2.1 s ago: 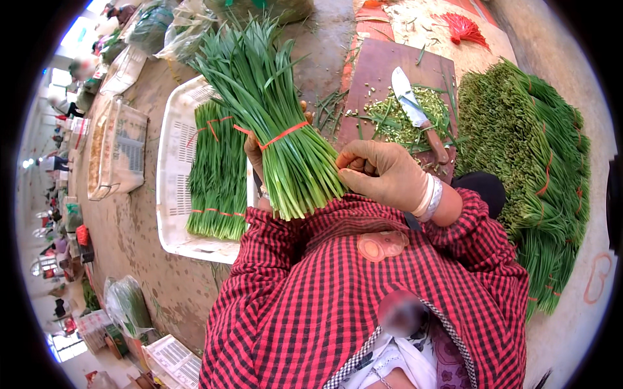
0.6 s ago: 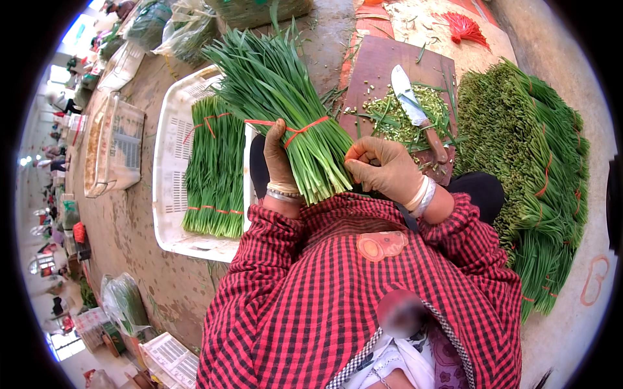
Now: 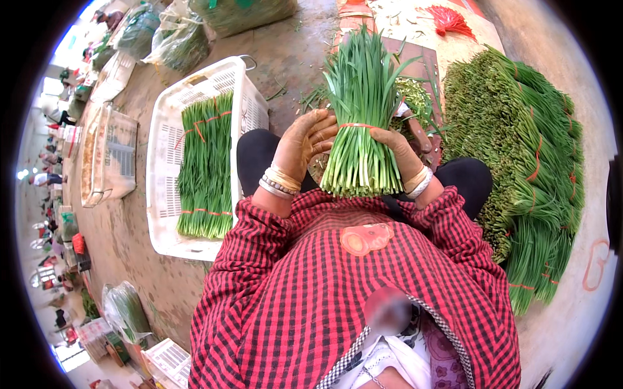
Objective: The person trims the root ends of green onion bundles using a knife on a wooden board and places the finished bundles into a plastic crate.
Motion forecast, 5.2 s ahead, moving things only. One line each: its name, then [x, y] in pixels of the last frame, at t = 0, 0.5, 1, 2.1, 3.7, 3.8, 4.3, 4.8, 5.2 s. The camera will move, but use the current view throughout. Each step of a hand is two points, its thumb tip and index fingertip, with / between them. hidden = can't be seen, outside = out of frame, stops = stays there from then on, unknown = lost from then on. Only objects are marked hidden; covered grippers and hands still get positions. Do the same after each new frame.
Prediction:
green onion bundle with red band: [362, 117] [354, 124] [331, 114] [303, 117] [243, 144] [244, 146] [247, 140] hidden hidden
left hand: [311, 111]/[325, 112] [324, 124]/[359, 136] [317, 122]/[343, 128] [306, 119]/[312, 121] [250, 168]/[246, 165] [251, 169]/[242, 165] [257, 169]/[233, 158] [237, 157]/[234, 152] [270, 94]/[267, 81]
right hand: [373, 131]/[353, 126] [375, 138]/[352, 137] [363, 155]/[365, 143] [338, 137]/[338, 119] [413, 150]/[414, 150] [413, 151]/[415, 150] [411, 152]/[415, 155] [457, 141]/[456, 142] [541, 218]/[534, 222]

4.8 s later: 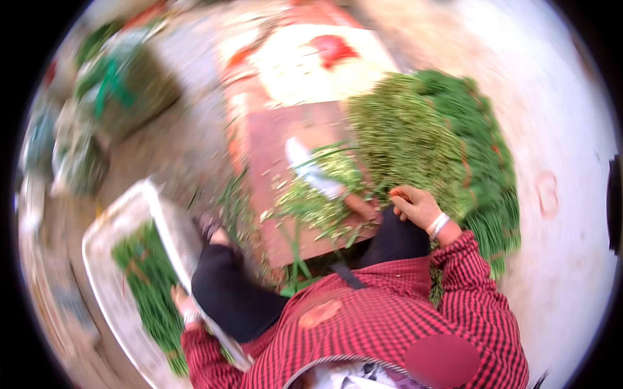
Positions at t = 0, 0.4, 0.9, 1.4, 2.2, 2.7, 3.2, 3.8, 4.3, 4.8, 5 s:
green onion bundle with red band: [493, 222] [493, 222] [484, 220] [509, 222] [307, 213] [299, 207] [297, 210] [298, 214] [299, 209] [362, 220] [357, 210]
knife with wooden handle: [326, 183] [326, 183] [326, 183] [326, 183] [326, 183] [348, 181] [367, 197] [355, 198] [338, 193] [351, 187] [356, 195]
left hand: [196, 265]/[191, 259] [223, 210]/[214, 195] [321, 237]/[324, 220] [293, 238]/[289, 222] [327, 222]/[315, 180] [333, 215]/[320, 176] [336, 212]/[319, 175] [336, 215]/[326, 189] [335, 214]/[324, 183] [360, 247]/[386, 205] [339, 256]/[360, 217]
right hand: [412, 210]/[410, 208] [494, 230]/[489, 234] [476, 209]/[472, 221] [505, 234]/[500, 227] [367, 198]/[367, 189] [362, 210]/[363, 209] [387, 229]/[389, 219] [371, 227]/[374, 222] [353, 225]/[360, 218] [370, 198]/[364, 206] [370, 204]/[347, 204]

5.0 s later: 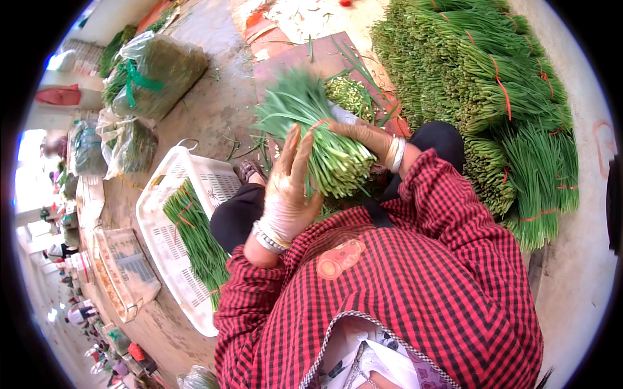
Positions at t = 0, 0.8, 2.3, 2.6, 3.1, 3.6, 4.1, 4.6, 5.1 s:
green onion bundle with red band: [313, 131] [253, 186] [259, 146] [279, 152] [263, 152] [276, 163] stops
left hand: [312, 187]/[308, 138] [224, 171]/[249, 141] [239, 155]/[234, 146] [241, 159]/[249, 149] [243, 154]/[245, 146] [241, 165]/[253, 150] [240, 165]/[252, 153] [242, 167]/[258, 155] [242, 170]/[256, 156]
right hand: [334, 122]/[319, 129] [295, 182]/[292, 181] [266, 135]/[271, 114] [329, 117]/[331, 105] [326, 174]/[318, 158] [305, 179]/[304, 164] [312, 171]/[299, 153] [313, 139]/[311, 134] [315, 134]/[310, 121]

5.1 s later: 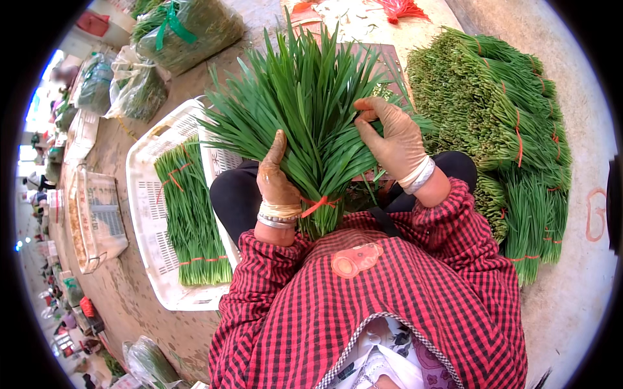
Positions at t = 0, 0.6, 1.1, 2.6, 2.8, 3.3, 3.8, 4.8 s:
green onion bundle with red band: [313, 136] [320, 136] [304, 132] [331, 141] [330, 142] [330, 147] [323, 144] [322, 143]
left hand: [278, 135]/[294, 127] [285, 138]/[300, 127] [265, 128]/[277, 119] [296, 121]/[308, 118] [294, 120]/[307, 118] [319, 131]/[310, 115] [311, 129]/[303, 118] [309, 131]/[305, 118]
right hand: [362, 123]/[361, 110] [365, 128]/[361, 120] [398, 88]/[411, 69] [366, 119]/[366, 111] [363, 121]/[361, 111] [363, 137]/[363, 109] [380, 101]/[386, 86] [343, 131]/[341, 124]

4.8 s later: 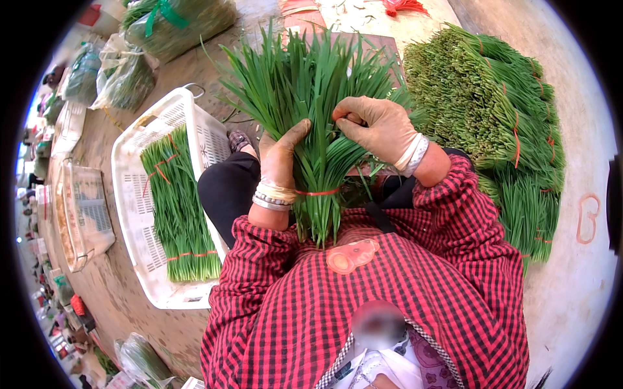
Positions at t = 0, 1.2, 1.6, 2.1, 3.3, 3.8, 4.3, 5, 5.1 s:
left hand: [306, 123]/[302, 109] [301, 116]/[296, 105] [303, 117]/[298, 106] [289, 118]/[284, 107] [283, 119]/[290, 111] [282, 120]/[290, 113] [279, 121]/[287, 113] stops
right hand: [342, 125]/[340, 117] [344, 130]/[341, 127] [419, 63]/[436, 39] [341, 149]/[350, 143] [333, 137]/[351, 121] [383, 101]/[387, 91] [336, 158]/[349, 151] [331, 141]/[332, 133] [332, 141]/[333, 137]

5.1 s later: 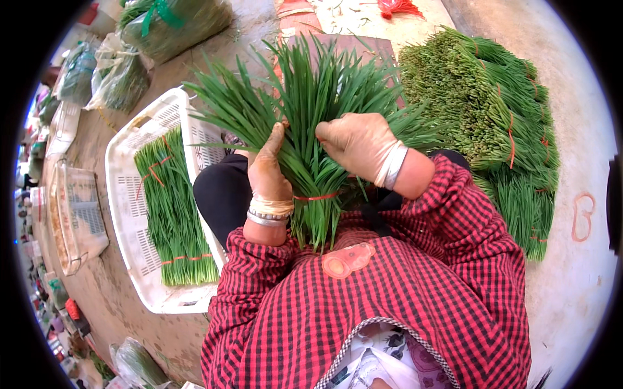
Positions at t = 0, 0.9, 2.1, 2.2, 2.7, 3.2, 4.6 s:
green onion bundle with red band: [307, 141] [313, 137] [309, 128] [305, 131] [269, 122] [241, 125] [226, 130]
left hand: [273, 125]/[282, 118] [279, 123]/[286, 116] [298, 145]/[314, 137] [296, 150]/[311, 142] [295, 150]/[291, 136] [250, 140]/[267, 127] [210, 167]/[243, 136]
right hand: [329, 142]/[329, 138] [338, 97]/[336, 94] [326, 151]/[326, 131] [326, 151]/[325, 134] [308, 168]/[319, 157] [368, 204]/[371, 197] [313, 148]/[302, 127]

